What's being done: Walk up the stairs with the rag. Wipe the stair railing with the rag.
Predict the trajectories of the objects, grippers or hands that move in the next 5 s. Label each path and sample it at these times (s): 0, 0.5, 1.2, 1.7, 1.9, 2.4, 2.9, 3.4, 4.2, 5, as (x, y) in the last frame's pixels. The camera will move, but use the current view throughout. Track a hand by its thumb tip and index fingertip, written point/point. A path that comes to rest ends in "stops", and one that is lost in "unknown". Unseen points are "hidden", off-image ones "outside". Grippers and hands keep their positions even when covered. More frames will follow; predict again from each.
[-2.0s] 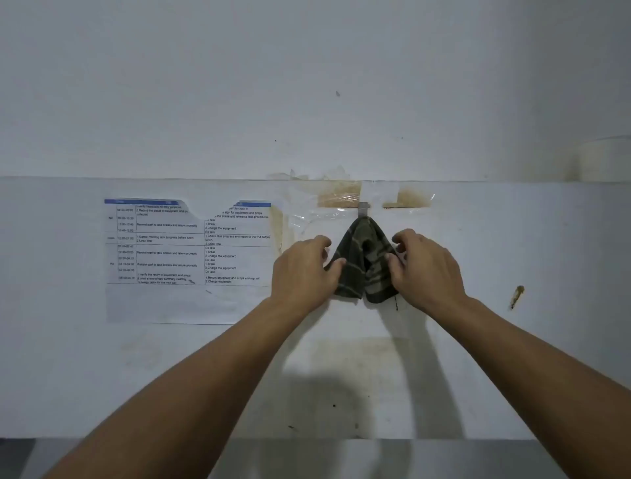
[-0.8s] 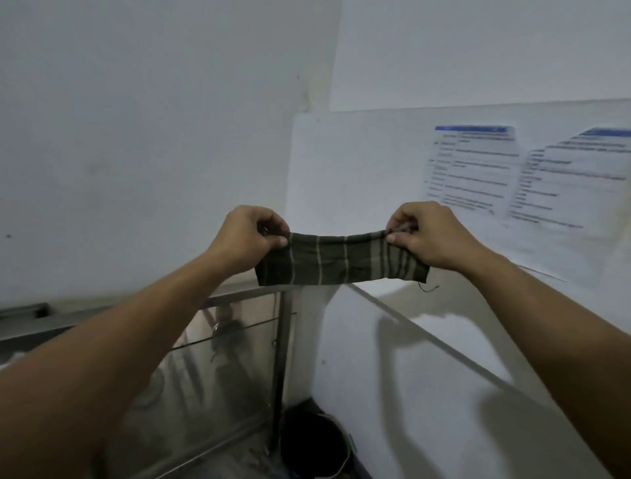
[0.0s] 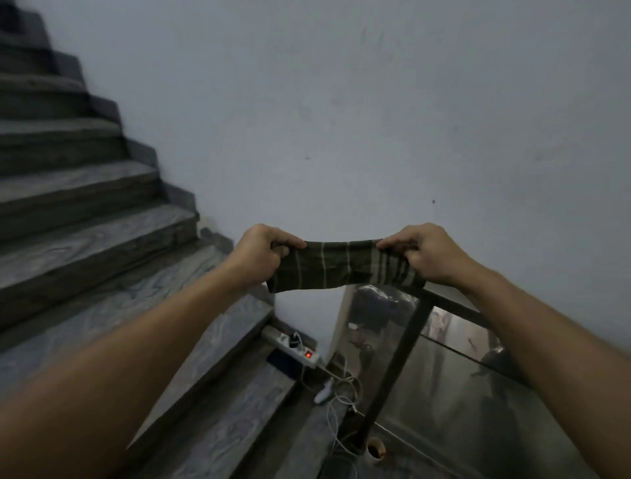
green plaid rag: (343, 265) (187, 238) outside outside outside outside outside outside hidden hidden
left hand: (284, 247)/(302, 244) (127, 247)/(141, 225) outside outside outside outside outside outside unknown
right hand: (410, 253)/(380, 247) (232, 215)/(216, 211) outside outside outside outside outside outside unknown

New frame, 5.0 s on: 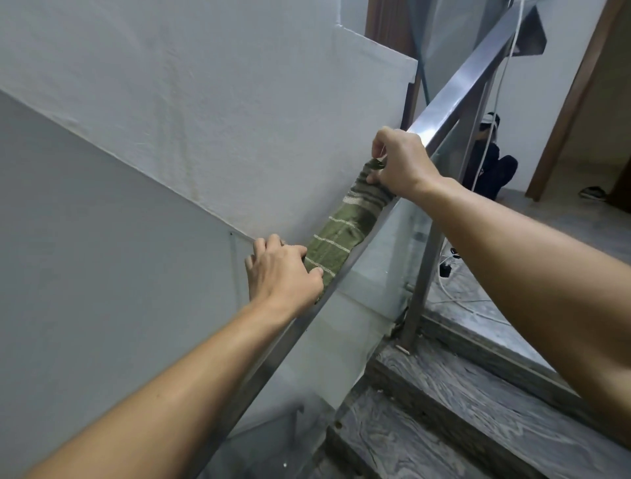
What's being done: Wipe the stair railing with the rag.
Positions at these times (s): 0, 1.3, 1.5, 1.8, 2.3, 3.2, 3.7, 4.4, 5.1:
green plaid rag: (343, 228) (346, 225) (343, 230) (339, 236) (320, 259) (251, 348) (181, 439) outside outside
left hand: (318, 264)/(306, 254) (346, 247)/(323, 218) (343, 253)/(322, 222) (338, 261)/(317, 229) (318, 289)/(295, 255) (251, 380)/(219, 340) outside/(146, 432) outside outside
right hand: (373, 181)/(379, 158) (362, 211)/(351, 182) (363, 221)/(343, 193) (361, 231)/(341, 203) (342, 253)/(323, 226) (282, 336)/(259, 299) (211, 436)/(196, 380) outside outside

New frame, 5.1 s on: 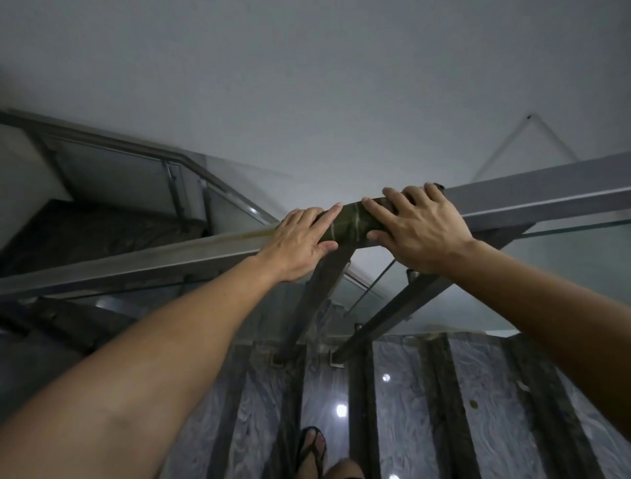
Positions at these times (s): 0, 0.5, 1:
green plaid rag: (354, 223) (268, 238) (212, 250)
left hand: (336, 241)/(333, 201) (250, 256)/(251, 218) (197, 266)/(202, 231)
right hand: (369, 232)/(372, 200) (279, 252)/(281, 218) (219, 263)/(224, 230)

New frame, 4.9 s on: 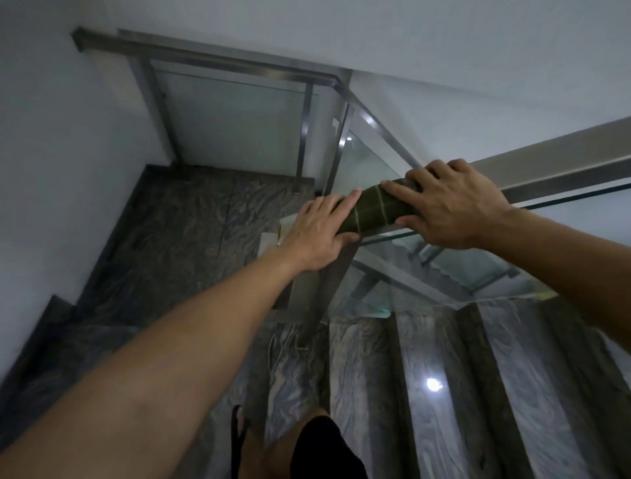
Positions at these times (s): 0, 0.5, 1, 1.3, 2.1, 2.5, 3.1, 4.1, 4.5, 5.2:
green plaid rag: (376, 207) (359, 213) (341, 217) (345, 213) (313, 208) (315, 212) (310, 217) (272, 253) (263, 274) (264, 257)
left hand: (355, 233)/(353, 186) (343, 237)/(342, 190) (322, 240)/(325, 194) (324, 236)/(339, 197) (270, 235)/(314, 192) (272, 234)/(319, 199) (282, 231)/(312, 209) (273, 241)/(278, 244) (260, 255)/(273, 269) (261, 241)/(279, 258)
right hand: (394, 220)/(387, 179) (375, 220)/(375, 183) (357, 230)/(366, 196) (347, 219)/(369, 182) (321, 214)/(353, 181) (326, 216)/(356, 181) (318, 213)/(350, 188) (267, 255)/(274, 262) (259, 278)/(273, 292) (256, 261)/(273, 275)

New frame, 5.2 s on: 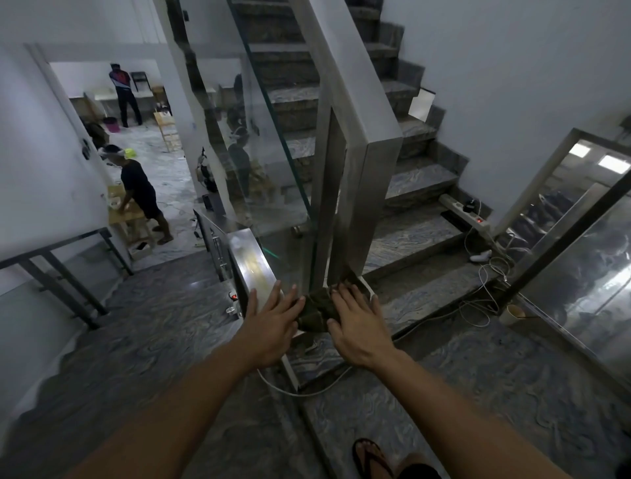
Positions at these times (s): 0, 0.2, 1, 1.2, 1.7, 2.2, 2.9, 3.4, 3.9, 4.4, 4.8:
green plaid rag: (317, 309) (325, 306) (313, 308) (313, 307) (302, 310) (279, 303) (270, 282) (260, 266) (284, 308) (328, 309) (360, 302)
left hand: (301, 319)/(305, 291) (306, 331)/(309, 297) (306, 308)/(292, 296) (308, 307)/(296, 294) (292, 300)/(271, 274) (275, 288)/(271, 257) (276, 259)/(276, 235) (258, 248)/(245, 227) (272, 288)/(249, 266) (319, 330)/(290, 303) (344, 314)/(335, 284)
right hand: (329, 316)/(333, 285) (341, 305)/(350, 278) (331, 313)/(339, 285) (334, 309)/(342, 284) (329, 324)/(321, 294) (296, 343)/(295, 306) (241, 338)/(264, 289) (231, 320)/(255, 274) (292, 343)/(290, 331) (362, 320)/(349, 302) (380, 305)/(373, 293)

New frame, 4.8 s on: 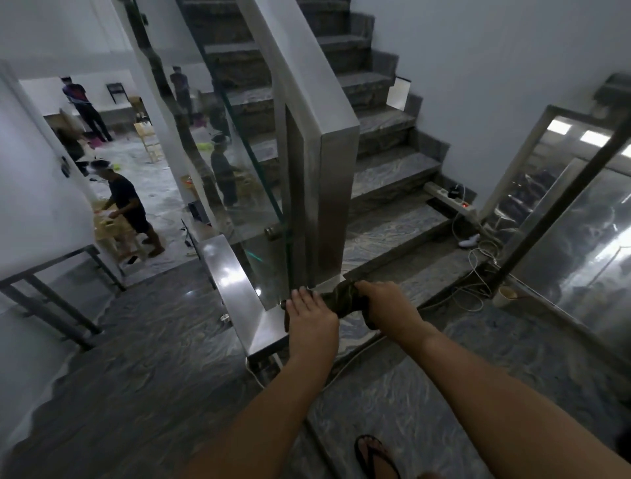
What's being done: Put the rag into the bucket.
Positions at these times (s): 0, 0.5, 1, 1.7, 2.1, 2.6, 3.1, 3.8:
green plaid rag: (340, 301) (398, 320) (498, 302) outside outside outside outside outside
left hand: (323, 315)/(312, 285) (367, 316)/(369, 291) (462, 286)/(456, 288) (612, 191)/(624, 194) outside outside outside outside
right hand: (362, 303)/(353, 291) (430, 326)/(424, 325) (540, 319)/(524, 308) outside outside outside outside outside

